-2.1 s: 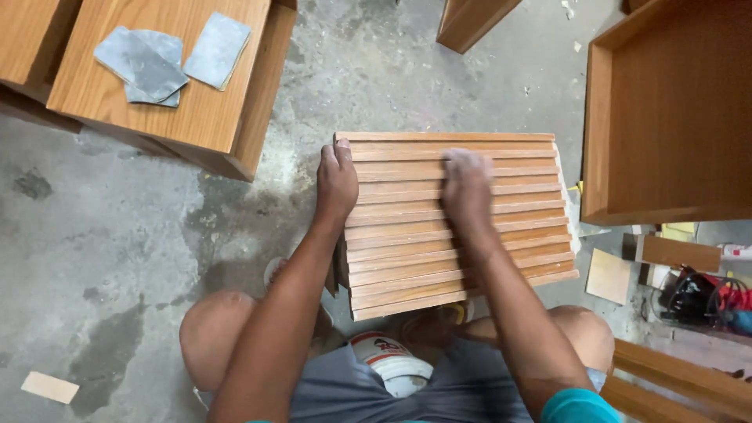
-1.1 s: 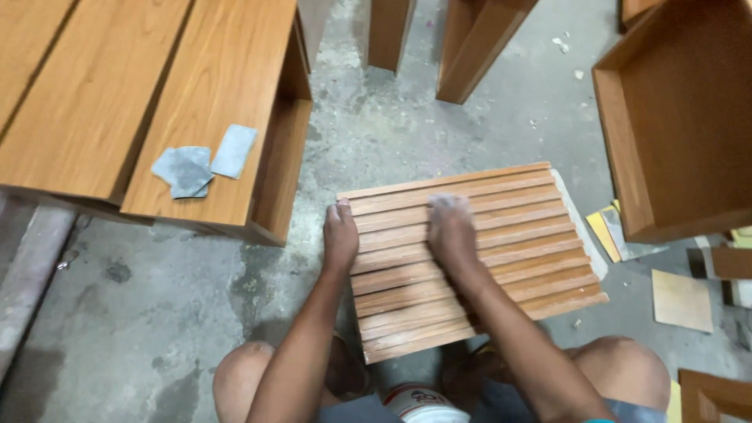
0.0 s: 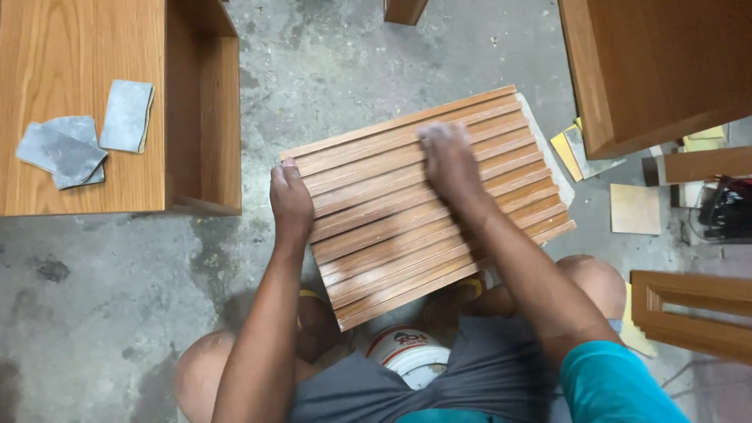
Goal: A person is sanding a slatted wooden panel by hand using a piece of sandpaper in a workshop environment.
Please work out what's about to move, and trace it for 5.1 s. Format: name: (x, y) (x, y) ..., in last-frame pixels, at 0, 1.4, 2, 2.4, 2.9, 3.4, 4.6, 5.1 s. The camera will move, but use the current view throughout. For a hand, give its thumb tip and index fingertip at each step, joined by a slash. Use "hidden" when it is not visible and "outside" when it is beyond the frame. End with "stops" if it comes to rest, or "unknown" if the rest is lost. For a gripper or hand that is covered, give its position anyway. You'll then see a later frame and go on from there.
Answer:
small folded gray sandpaper: (438, 132) (345, 162) (338, 161) (339, 161) (289, 174) (471, 221) (320, 173) (291, 178)
left hand: (289, 159)/(298, 172) (291, 164)/(310, 161) (279, 172)/(306, 171) (285, 164)/(311, 163) (316, 169)/(321, 172) (314, 190)/(305, 194) (308, 218)/(311, 223) (308, 229)/(308, 224)
right hand: (426, 145)/(419, 139) (332, 182)/(329, 169) (333, 177)/(329, 169) (330, 179)/(327, 167) (276, 192)/(270, 181) (480, 217)/(475, 210) (322, 183)/(311, 174) (289, 192)/(281, 184)

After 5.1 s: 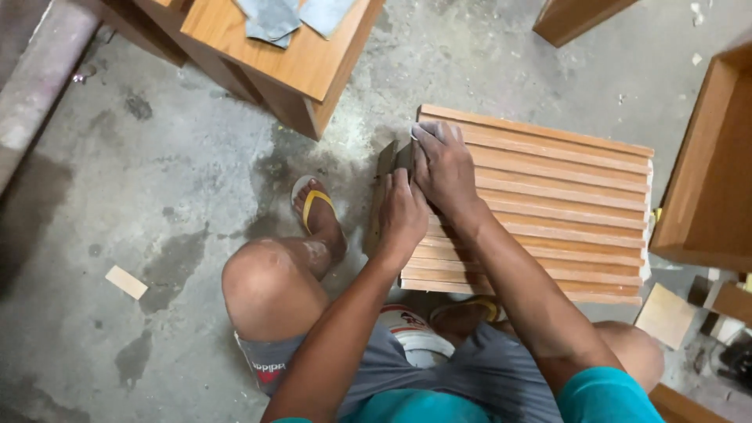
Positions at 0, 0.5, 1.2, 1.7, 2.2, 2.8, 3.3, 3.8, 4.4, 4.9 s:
small folded gray sandpaper: (422, 130) (459, 136) (445, 136) (450, 138) (432, 135) (486, 146) (593, 162) (711, 184) (501, 130) (539, 136)
left hand: (412, 182)/(410, 179) (415, 172)/(410, 177) (411, 170)/(414, 179) (411, 170)/(413, 178) (410, 176)/(413, 180) (409, 175)/(409, 182) (418, 173)/(404, 185) (415, 177)/(411, 186) (428, 174)/(416, 154) (428, 175)/(417, 154)
right hand: (414, 142)/(410, 131) (455, 149)/(449, 138) (442, 148)/(433, 137) (443, 151)/(438, 143) (424, 147)/(418, 137) (479, 158)/(472, 151) (581, 167)/(579, 163) (701, 183)/(693, 175) (490, 140)/(487, 128) (530, 146)/(529, 138)

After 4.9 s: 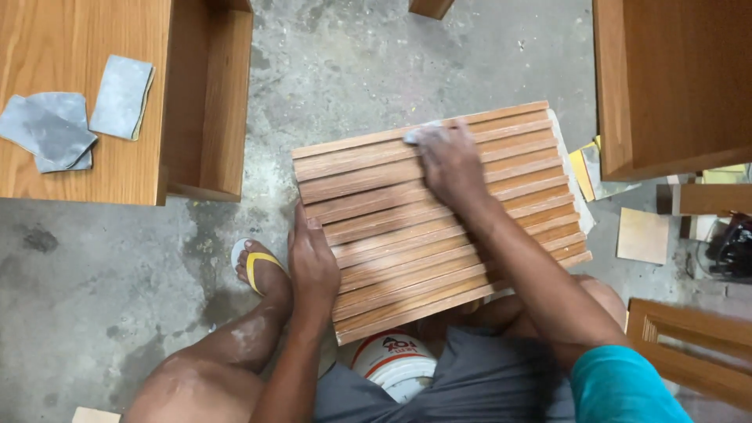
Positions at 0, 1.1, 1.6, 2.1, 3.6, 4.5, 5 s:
small folded gray sandpaper: (422, 134) (523, 117) (524, 116) (423, 133) (338, 149) (295, 163) (372, 155)
left hand: (313, 221)/(301, 199) (308, 226)/(295, 204) (309, 220)/(296, 201) (308, 220)/(299, 200) (307, 223)/(293, 201) (309, 232)/(310, 212) (310, 222)/(299, 201)
right hand: (418, 147)/(414, 139) (520, 134)/(513, 119) (522, 131)/(513, 119) (416, 147)/(412, 137) (335, 163)/(328, 152) (285, 182)/(280, 169) (370, 167)/(364, 157)

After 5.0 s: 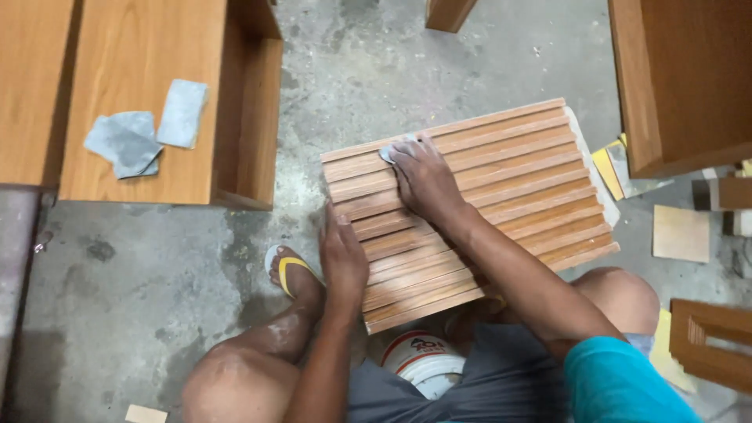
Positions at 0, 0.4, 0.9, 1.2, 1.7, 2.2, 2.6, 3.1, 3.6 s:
small folded gray sandpaper: (394, 152) (482, 122) (552, 103) (440, 130) (359, 150) (317, 156) (334, 154) (425, 130) (548, 100)
right hand: (392, 163)/(386, 155) (482, 139)/(475, 130) (551, 117)/(542, 104) (436, 147)/(429, 137) (360, 166)/(349, 156) (325, 172)/(312, 159) (339, 171)/(328, 159) (428, 147)/(419, 136) (551, 116)/(537, 103)

